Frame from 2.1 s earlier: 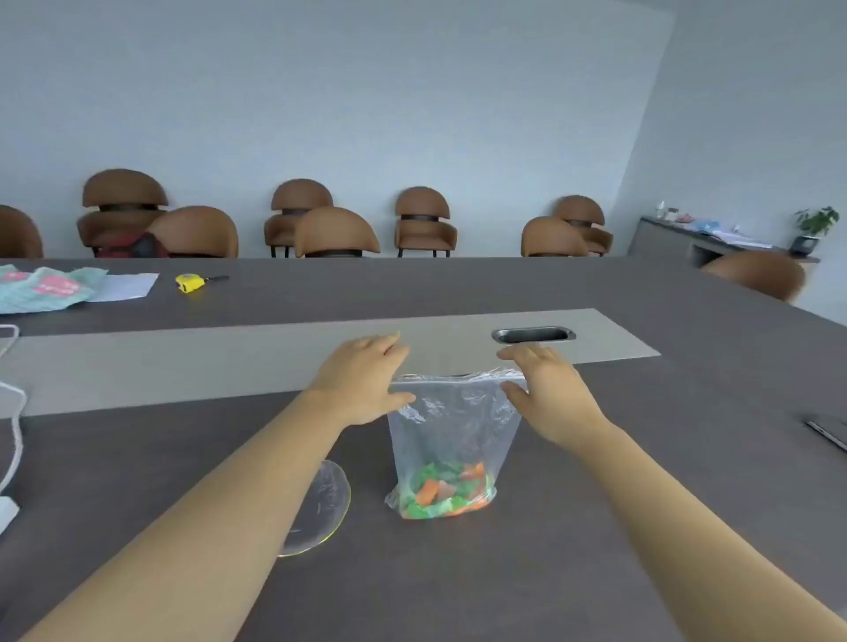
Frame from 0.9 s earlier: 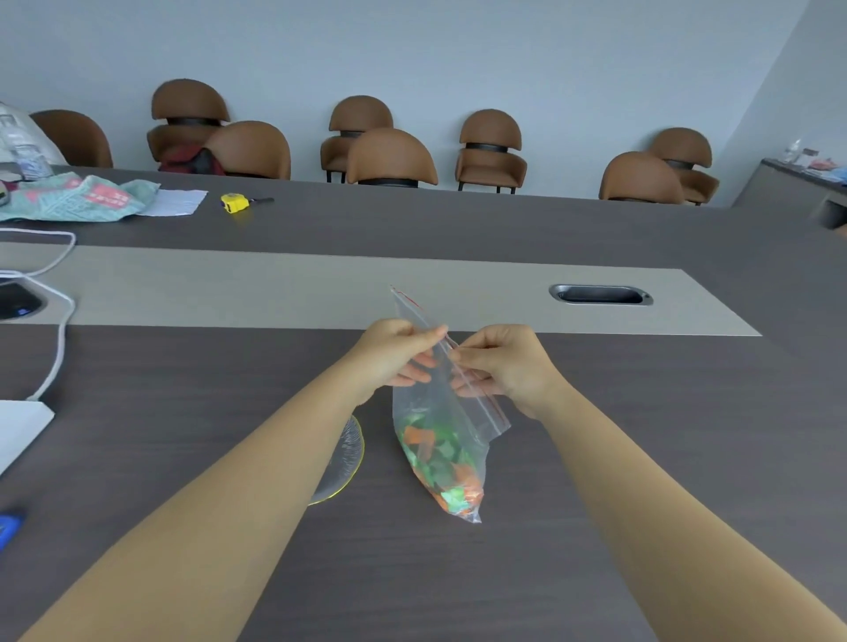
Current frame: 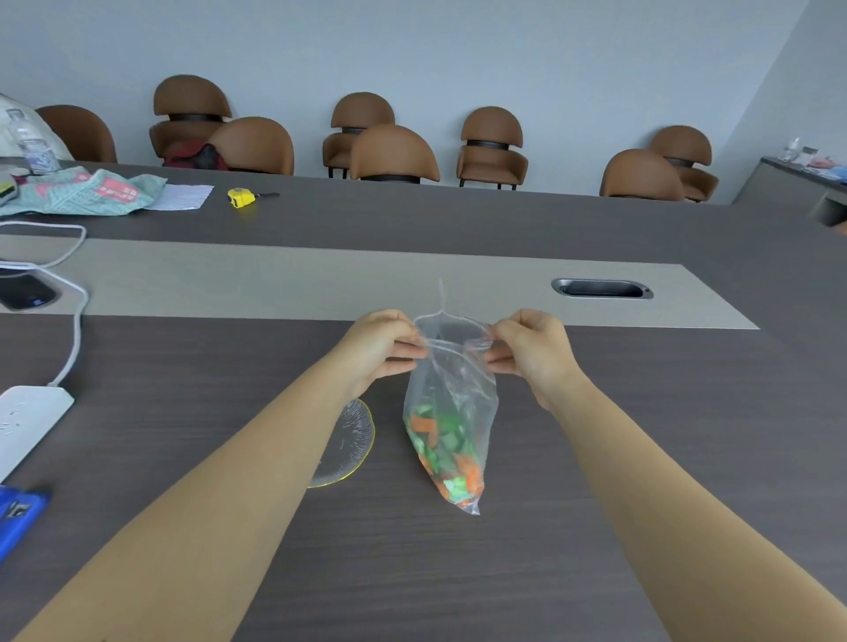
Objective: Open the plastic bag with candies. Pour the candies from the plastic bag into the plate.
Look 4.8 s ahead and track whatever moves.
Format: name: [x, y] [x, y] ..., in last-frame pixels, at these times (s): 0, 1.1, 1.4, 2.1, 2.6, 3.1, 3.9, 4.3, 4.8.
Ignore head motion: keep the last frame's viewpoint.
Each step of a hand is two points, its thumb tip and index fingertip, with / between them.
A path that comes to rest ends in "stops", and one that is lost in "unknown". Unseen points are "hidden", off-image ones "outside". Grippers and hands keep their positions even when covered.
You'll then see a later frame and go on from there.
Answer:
clear plastic zip bag: [451, 408] [406, 404] [394, 405] [344, 467] [304, 494] [301, 488] [295, 446] [302, 441] [300, 439]
orange and green wrapped candies: [446, 454] [406, 454] [403, 454] [348, 538] [311, 551] [309, 549] [302, 487] [311, 473] [313, 463]
left hand: [412, 332]/[416, 335] [363, 355]/[372, 374] [367, 373]/[365, 375] [318, 441]/[313, 462] [278, 455]/[265, 479] [287, 536]/[282, 530] [272, 506]/[295, 465] [271, 504]/[290, 452] [253, 488]/[276, 448]
right hand: [494, 328]/[498, 336] [449, 365]/[465, 339] [418, 397]/[418, 388] [369, 439]/[383, 447] [343, 505]/[330, 485] [335, 499]/[355, 509] [327, 492]/[326, 484] [333, 488]/[340, 467] [344, 456]/[343, 456]

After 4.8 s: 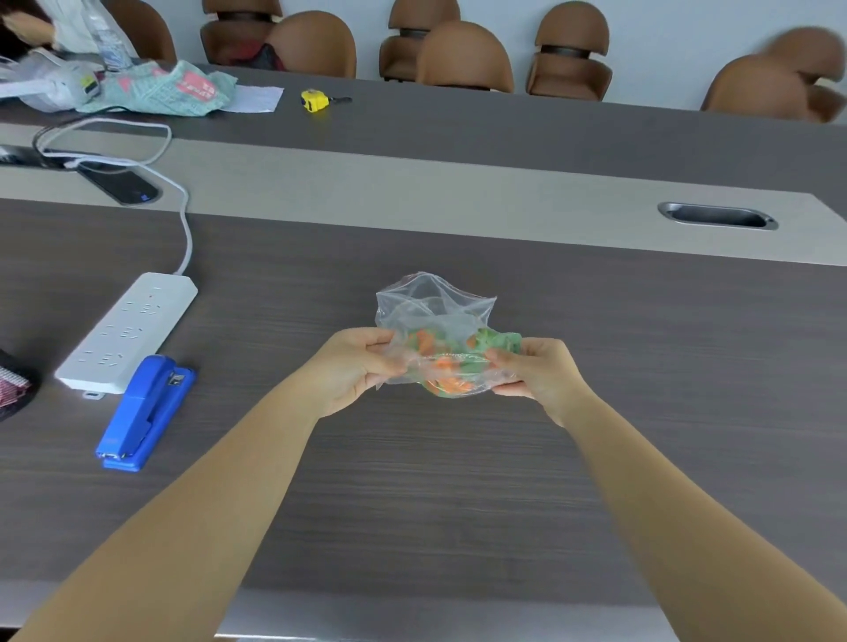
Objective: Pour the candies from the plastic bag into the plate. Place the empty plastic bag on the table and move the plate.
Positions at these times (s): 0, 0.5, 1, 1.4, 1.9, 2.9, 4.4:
clear plastic zip bag: [441, 335] [442, 334] [442, 334] [447, 328] [440, 308] [444, 292] [551, 382]
orange and green wrapped candies: [451, 360] [451, 354] [440, 351] [444, 350] [440, 335] [435, 342] [435, 342]
left hand: [401, 376]/[413, 343] [393, 334]/[395, 320] [400, 337]/[400, 338] [407, 309]/[396, 303] [408, 282]/[397, 262] [410, 234]/[400, 224] [590, 494]/[570, 414]
right hand: [487, 354]/[481, 356] [485, 337]/[491, 340] [492, 330]/[495, 329] [498, 310]/[519, 307] [495, 284]/[495, 268] [502, 232]/[507, 214] [680, 480]/[664, 455]

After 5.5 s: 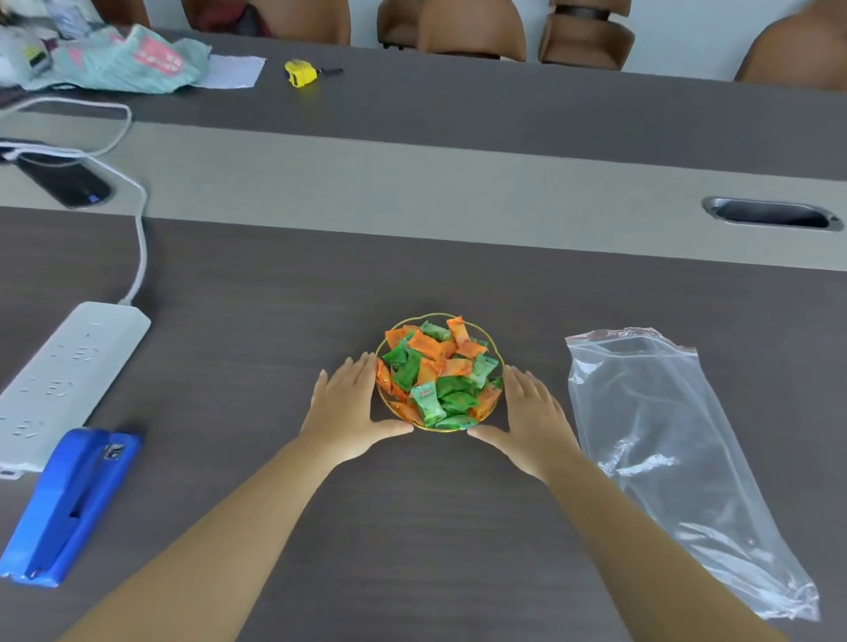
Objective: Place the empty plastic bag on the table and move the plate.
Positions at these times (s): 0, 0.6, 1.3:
gold-rimmed glass plate: [439, 375] [439, 243] [442, 187]
orange and green wrapped candies: [438, 373] [438, 242] [441, 186]
left hand: [413, 418]/[375, 345] [419, 274]/[389, 232] [425, 208]/[386, 177]
right hand: [466, 419]/[503, 357] [461, 273]/[489, 237] [465, 213]/[488, 192]

